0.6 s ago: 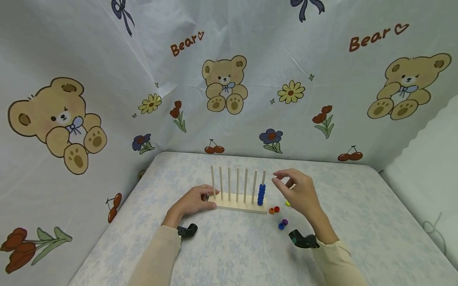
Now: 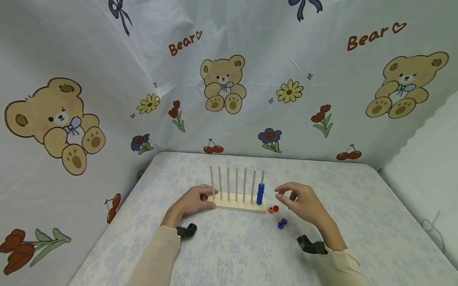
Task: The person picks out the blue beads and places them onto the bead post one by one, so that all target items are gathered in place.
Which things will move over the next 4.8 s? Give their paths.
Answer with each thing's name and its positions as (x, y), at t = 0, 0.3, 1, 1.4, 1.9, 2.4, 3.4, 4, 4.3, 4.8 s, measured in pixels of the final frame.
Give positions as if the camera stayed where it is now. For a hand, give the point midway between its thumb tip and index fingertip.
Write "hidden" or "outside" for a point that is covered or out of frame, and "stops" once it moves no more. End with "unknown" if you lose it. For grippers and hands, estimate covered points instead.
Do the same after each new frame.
blue bead: (281, 226) (281, 226) (281, 226) (281, 226) (280, 225) (280, 225) (279, 210) (278, 192) (277, 184) (271, 173)
right hand: (279, 196) (281, 209) (281, 227) (283, 228) (282, 230) (282, 230) (281, 214) (278, 196) (278, 187) (272, 175)

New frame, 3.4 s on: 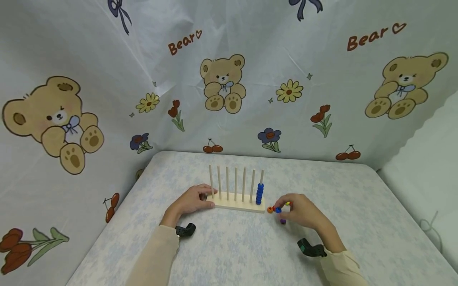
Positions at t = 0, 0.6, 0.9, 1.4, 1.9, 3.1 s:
blue bead: (278, 210) (277, 192) (276, 184) (271, 172) (265, 168) (262, 172)
right hand: (280, 214) (278, 196) (278, 186) (272, 175) (266, 171) (263, 174)

